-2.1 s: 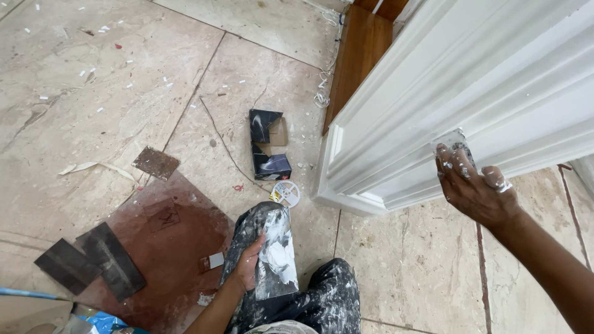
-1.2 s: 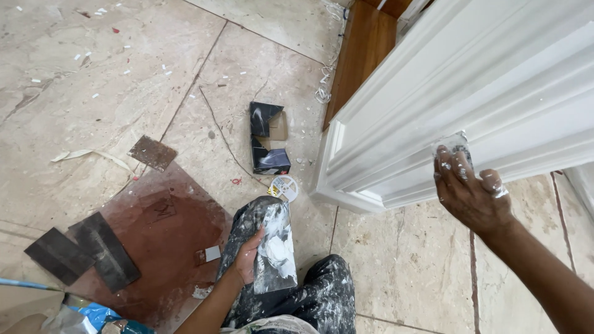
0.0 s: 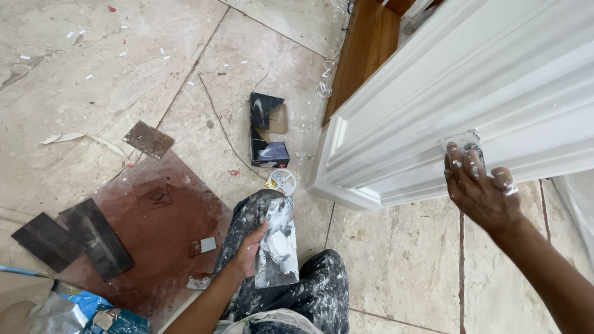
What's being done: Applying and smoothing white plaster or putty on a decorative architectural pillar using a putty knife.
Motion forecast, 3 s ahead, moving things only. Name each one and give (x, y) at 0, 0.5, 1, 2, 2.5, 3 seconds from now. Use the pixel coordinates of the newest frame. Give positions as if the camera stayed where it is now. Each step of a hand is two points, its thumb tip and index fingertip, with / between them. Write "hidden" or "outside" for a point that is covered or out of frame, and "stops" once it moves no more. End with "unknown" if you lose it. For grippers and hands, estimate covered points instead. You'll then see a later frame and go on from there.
wide metal putty blade loaded with white putty: (277, 245) (290, 248) (295, 250) (291, 242) stops
small metal putty scraper: (463, 148) (394, 246) (343, 277) (470, 155) (464, 158) (457, 142)
left hand: (266, 222)/(288, 227) (280, 224)/(300, 230) (290, 223)/(306, 229) (282, 219)/(299, 227) stops
right hand: (451, 169)/(457, 148) (410, 255)/(392, 245) (372, 277)/(347, 276) (463, 177)/(460, 158) (458, 176)/(456, 159) (453, 168)/(449, 156)

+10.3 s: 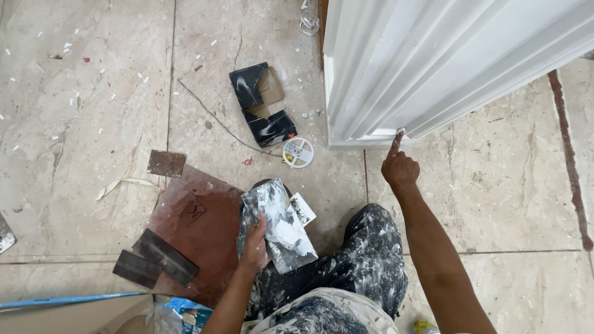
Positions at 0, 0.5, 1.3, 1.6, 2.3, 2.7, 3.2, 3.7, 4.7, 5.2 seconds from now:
wide metal putty blade loaded with white putty: (279, 226) (281, 225) (280, 227) (281, 226) (287, 223) (291, 226) (290, 221) (290, 224) stops
left hand: (262, 215)/(277, 209) (263, 213)/(278, 207) (264, 215)/(277, 208) (264, 214)/(277, 208) (267, 210)/(282, 205) (273, 210)/(287, 207) stops
right hand: (389, 160)/(406, 131) (367, 155)/(392, 134) (373, 151)/(405, 138) (367, 149)/(404, 136) (364, 186)/(369, 173) (335, 231)/(315, 213) (345, 219)/(335, 205) (391, 159)/(413, 136) (375, 169)/(388, 143) (382, 161)/(409, 141)

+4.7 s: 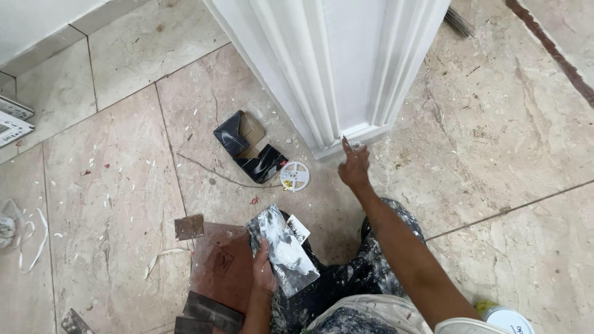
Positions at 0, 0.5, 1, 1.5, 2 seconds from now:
wide metal putty blade loaded with white putty: (283, 251) (285, 251) (284, 250) (284, 250) (308, 251)
small metal putty scraper: (297, 229) (298, 229) (298, 229) (297, 228) (326, 233)
left hand: (263, 239)/(278, 231) (263, 239)/(277, 230) (265, 239)/(277, 230) (264, 238)/(276, 229) (286, 235)/(302, 229)
right hand: (348, 164)/(349, 136) (351, 154)/(367, 126) (333, 158)/(353, 127) (354, 176)/(348, 158) (360, 243)/(351, 227)

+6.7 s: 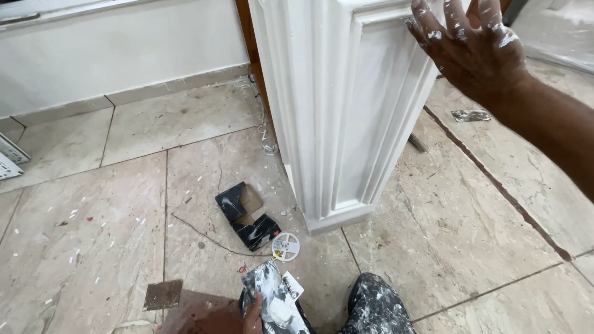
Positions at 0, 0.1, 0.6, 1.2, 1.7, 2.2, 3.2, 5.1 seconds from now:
left hand: (260, 317)/(271, 311) (261, 304)/(272, 298) (259, 289)/(271, 284) (257, 292)/(267, 285) (255, 292)/(265, 287) (252, 289)/(264, 284) (251, 290)/(262, 284) (249, 312)/(257, 303)
right hand: (440, 28)/(419, 3) (432, 37)/(416, 12) (407, 88)/(401, 75) (371, 71)/(409, 28) (341, 81)/(370, 36) (349, 112)/(352, 74) (386, 108)/(382, 82) (348, 305)/(341, 288)

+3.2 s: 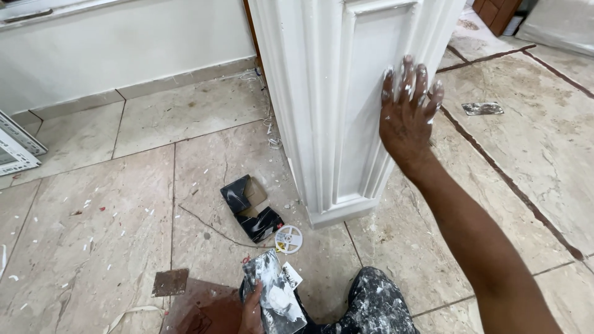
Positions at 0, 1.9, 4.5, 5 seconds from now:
left hand: (259, 281)/(270, 276) (257, 302)/(264, 294) unknown
right hand: (399, 100)/(396, 72) (355, 299)/(349, 283) (416, 302)/(431, 280) (436, 251)/(418, 238)

